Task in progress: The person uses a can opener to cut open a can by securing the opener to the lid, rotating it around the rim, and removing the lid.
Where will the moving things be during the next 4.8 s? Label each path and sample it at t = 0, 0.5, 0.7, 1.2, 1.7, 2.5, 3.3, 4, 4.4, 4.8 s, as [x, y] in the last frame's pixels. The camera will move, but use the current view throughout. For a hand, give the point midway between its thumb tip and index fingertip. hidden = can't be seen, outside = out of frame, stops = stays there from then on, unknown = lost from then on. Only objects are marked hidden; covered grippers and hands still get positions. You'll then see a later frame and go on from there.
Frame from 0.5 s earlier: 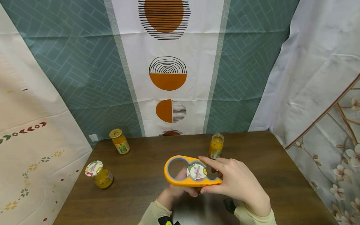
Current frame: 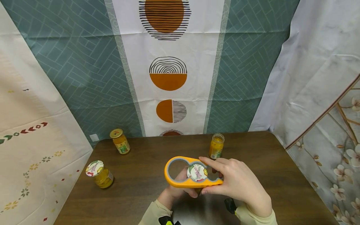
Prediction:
orange and gray jar opener: [191, 173] [192, 172] [192, 172] [194, 170] [202, 160] [207, 155] [213, 152] stops
glass jar of brown fruit: [196, 190] [196, 190] [196, 190] [195, 186] [195, 177] [193, 174] [190, 162] [198, 148] stops
white printed jar lid: [197, 173] [198, 172] [198, 172] [200, 170] [208, 161] [212, 157] [218, 153] stops
left hand: [200, 182] [201, 184] [201, 184] [200, 183] [199, 181] [198, 178] [195, 167] [198, 151] [201, 147] [202, 149]
right hand: [200, 178] [201, 177] [201, 177] [203, 175] [211, 167] [216, 162] [221, 159] stops

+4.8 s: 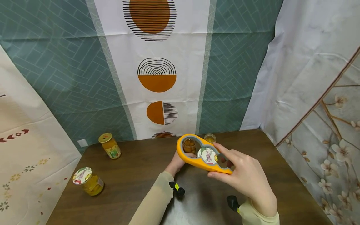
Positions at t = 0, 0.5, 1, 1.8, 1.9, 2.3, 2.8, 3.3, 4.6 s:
orange and gray jar opener: [203, 155] [203, 155] [201, 157] [194, 159] [191, 159] [188, 164] [186, 170] [185, 177] [196, 160]
white printed jar lid: [208, 156] [208, 157] [205, 158] [199, 160] [197, 160] [193, 165] [192, 171] [191, 175] [190, 162]
left hand: [194, 150] [191, 149] [190, 150] [176, 150] [181, 153] [188, 158] [188, 166] [189, 167] [192, 162]
right hand: [210, 161] [210, 162] [208, 163] [202, 166] [200, 167] [197, 170] [195, 176] [194, 180] [205, 165]

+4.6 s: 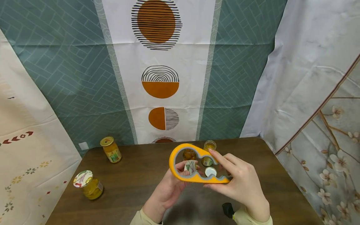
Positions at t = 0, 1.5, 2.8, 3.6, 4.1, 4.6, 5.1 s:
orange and gray jar opener: [197, 165] [206, 155] [200, 162] [211, 161] [213, 161] [209, 161] [207, 163]
white printed jar lid: [191, 167] [191, 174] stops
left hand: [193, 167] [192, 176] [192, 176] [191, 177] [128, 163] [55, 180] [90, 180]
right hand: [206, 170] [213, 160] [208, 167] [219, 166] [221, 167] [217, 166] [215, 168]

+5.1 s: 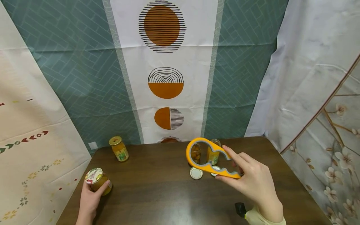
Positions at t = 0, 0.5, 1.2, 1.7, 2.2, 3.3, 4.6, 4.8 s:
orange and gray jar opener: [212, 159] [210, 158] [206, 160] [206, 160] [197, 163] [191, 164] [189, 166] [188, 166]
glass jar of yellow fruit: [101, 184] [101, 182] [101, 182] [102, 178] [156, 164] [191, 179] [189, 180] [187, 180]
white printed jar lid: [94, 176] [95, 176] [95, 175] [95, 171] [154, 154] [196, 166] stops
left hand: [100, 177] [105, 180] [104, 180] [107, 174] [161, 163] [197, 177] [194, 180] [194, 180]
right hand: [219, 164] [218, 164] [214, 165] [214, 165] [205, 169] [202, 160] [197, 163] [192, 170]

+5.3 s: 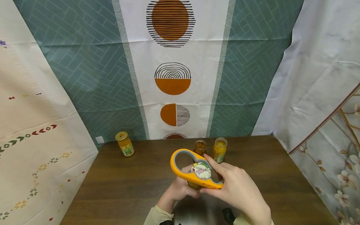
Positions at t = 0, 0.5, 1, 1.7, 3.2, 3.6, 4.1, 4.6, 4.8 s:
orange and gray jar opener: [196, 169] [196, 176] [194, 183] [205, 163] [219, 151] [221, 151] stops
glass jar of yellow fruit: [195, 182] [197, 189] [197, 197] [193, 183] [179, 157] [178, 156] [182, 153] stops
white printed jar lid: [201, 171] [202, 176] [200, 183] [209, 165] [223, 153] stops
left hand: [202, 185] [201, 192] [199, 199] [199, 187] [182, 159] [180, 157] [182, 154] stops
right hand: [201, 175] [202, 181] [201, 187] [210, 170] [222, 157] stops

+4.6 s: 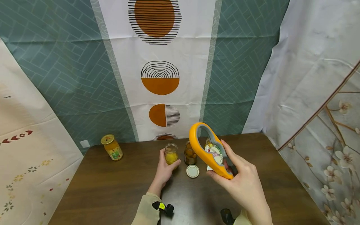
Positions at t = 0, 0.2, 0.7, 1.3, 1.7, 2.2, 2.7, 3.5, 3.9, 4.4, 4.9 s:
orange and gray jar opener: [211, 151] [211, 151] [210, 153] [209, 153] [208, 153] [208, 154] [203, 157] [196, 166] [193, 169] [190, 176] [191, 180]
white printed jar lid: [214, 154] [214, 153] [213, 154] [211, 155] [211, 156] [212, 157] [207, 160] [201, 167] [199, 171] [196, 177] [196, 181]
left hand: [173, 155] [173, 154] [170, 153] [170, 152] [169, 152] [160, 147] [160, 144] [191, 160] [195, 167] [193, 174] [193, 178]
right hand: [214, 158] [214, 158] [212, 158] [211, 159] [211, 160] [211, 160] [207, 164] [202, 172] [200, 174] [198, 179] [197, 183]

